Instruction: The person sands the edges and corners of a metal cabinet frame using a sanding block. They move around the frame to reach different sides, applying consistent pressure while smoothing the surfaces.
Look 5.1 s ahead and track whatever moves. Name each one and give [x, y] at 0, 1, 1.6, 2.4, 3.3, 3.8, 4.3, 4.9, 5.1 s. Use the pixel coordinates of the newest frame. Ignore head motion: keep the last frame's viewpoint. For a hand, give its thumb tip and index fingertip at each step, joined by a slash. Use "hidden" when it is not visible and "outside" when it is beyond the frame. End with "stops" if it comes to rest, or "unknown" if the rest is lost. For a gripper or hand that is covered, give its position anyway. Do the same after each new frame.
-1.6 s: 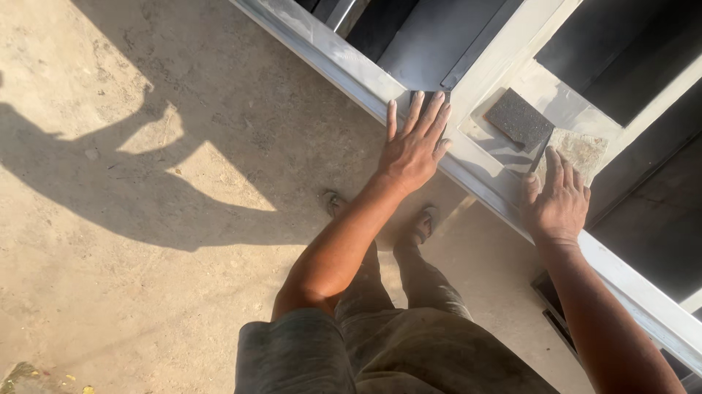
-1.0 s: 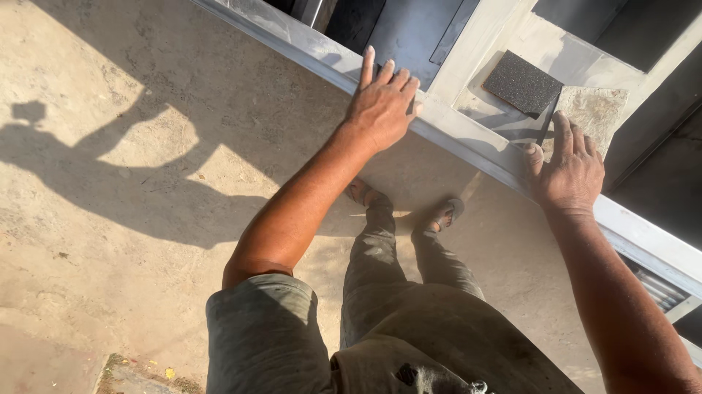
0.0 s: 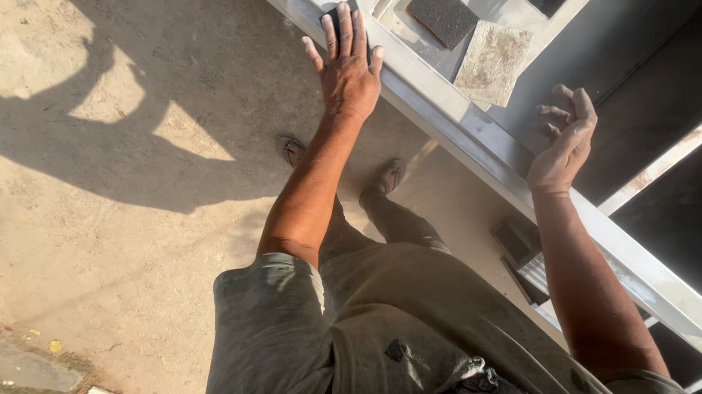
small dark folded sandpaper: [341, 24] [504, 148] [412, 77] [374, 45] [393, 5] outside outside outside [386, 15]
left hand: [392, 71]/[375, 37] [508, 182]/[519, 146] [451, 110]/[437, 74] [374, 84]/[381, 42] outside outside outside outside [372, 32]/[412, 20]
right hand: [583, 123]/[571, 90] [590, 174]/[593, 150] [575, 176]/[589, 153] [529, 125]/[556, 116] [489, 17]/[501, 37] unknown

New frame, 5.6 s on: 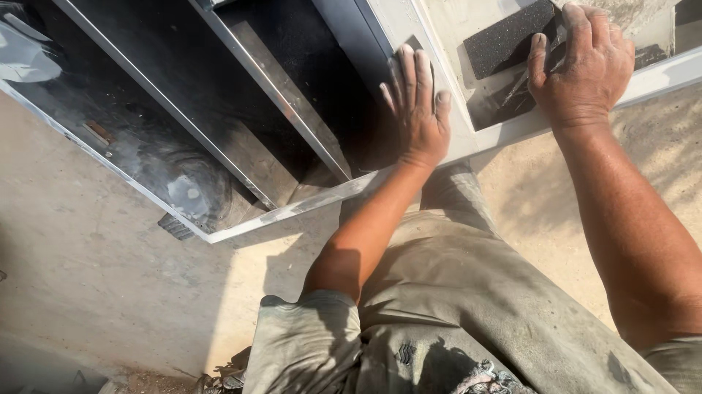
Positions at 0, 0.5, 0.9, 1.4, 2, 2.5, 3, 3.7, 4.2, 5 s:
small dark folded sandpaper: [415, 63] outside outside outside [365, 16] [425, 103] [455, 161] [438, 163] [426, 164] [404, 242]
left hand: [445, 87]/[419, 48] outside outside outside [395, 37]/outside [453, 103]/[423, 63] [491, 168]/[464, 135] [424, 183]/[414, 175] [463, 169]/[431, 151] [419, 229]/[391, 226]
right hand: [552, 61]/[570, 32] [553, 64]/[571, 39] [541, 52]/[567, 38] [531, 52]/[558, 34] [537, 56]/[566, 35] [540, 57]/[567, 30] [540, 73]/[561, 40] [538, 78]/[555, 54] [525, 72]/[537, 44] [620, 57]/outside

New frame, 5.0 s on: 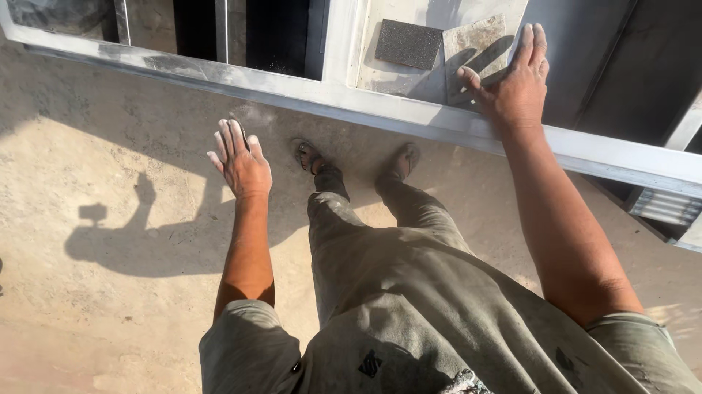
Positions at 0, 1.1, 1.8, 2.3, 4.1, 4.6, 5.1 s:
small dark folded sandpaper: [238, 136] outside outside outside hidden hidden [217, 21]
worn beige sandpaper sheet: [476, 57] outside outside outside [299, 29] outside [332, 60]
left hand: [259, 132]/[238, 115] [323, 2]/outside [327, 10]/outside [288, 7]/outside unknown
right hand: [464, 81]/[531, 24] outside outside outside [294, 19]/[318, 15] outside [351, 54]/[345, 46]

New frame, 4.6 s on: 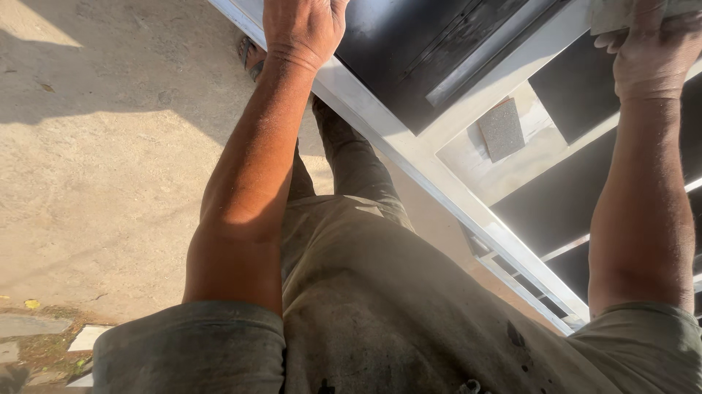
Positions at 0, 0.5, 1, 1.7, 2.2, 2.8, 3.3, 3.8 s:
small dark folded sandpaper: hidden outside outside [445, 56] [440, 72] [437, 58] stops
worn beige sandpaper sheet: [625, 13] [445, 142] [574, 92] [463, 181] outside outside [540, 118] [486, 165]
right hand: [528, 62]/[530, 50] [467, 152]/[466, 141] [560, 89]/[555, 91] [467, 189]/[488, 159] outside [599, 50]/[624, 8] [509, 141]/[529, 117] [482, 169]/[487, 157]

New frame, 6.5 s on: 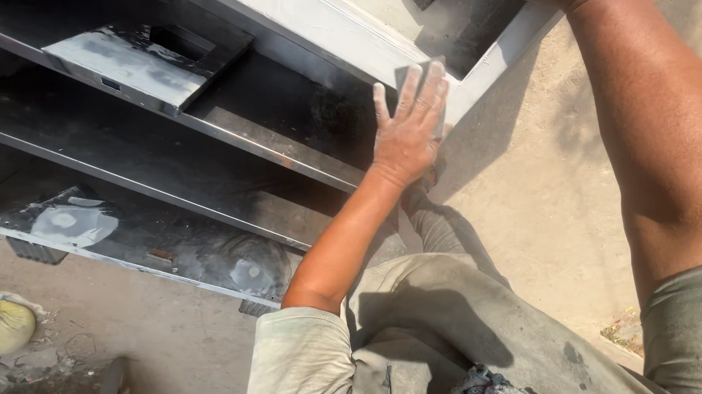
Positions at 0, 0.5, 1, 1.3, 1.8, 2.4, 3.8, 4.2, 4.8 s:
small dark folded sandpaper: [421, 80] [340, 51] hidden hidden hidden [355, 24] [287, 38] outside hidden
left hand: [420, 103]/[413, 59] [383, 98]/[378, 62] [329, 38]/[300, 1] [304, 28]/outside [266, 2]/outside [374, 61]/[362, 8] [343, 31]/[296, 12] outside outside

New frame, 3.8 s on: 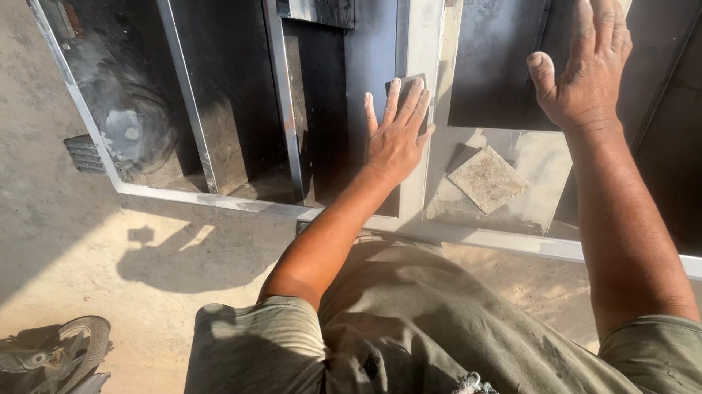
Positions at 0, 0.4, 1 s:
small dark folded sandpaper: [407, 95] outside hidden
left hand: [430, 133]/[427, 96] [458, 43]/outside outside

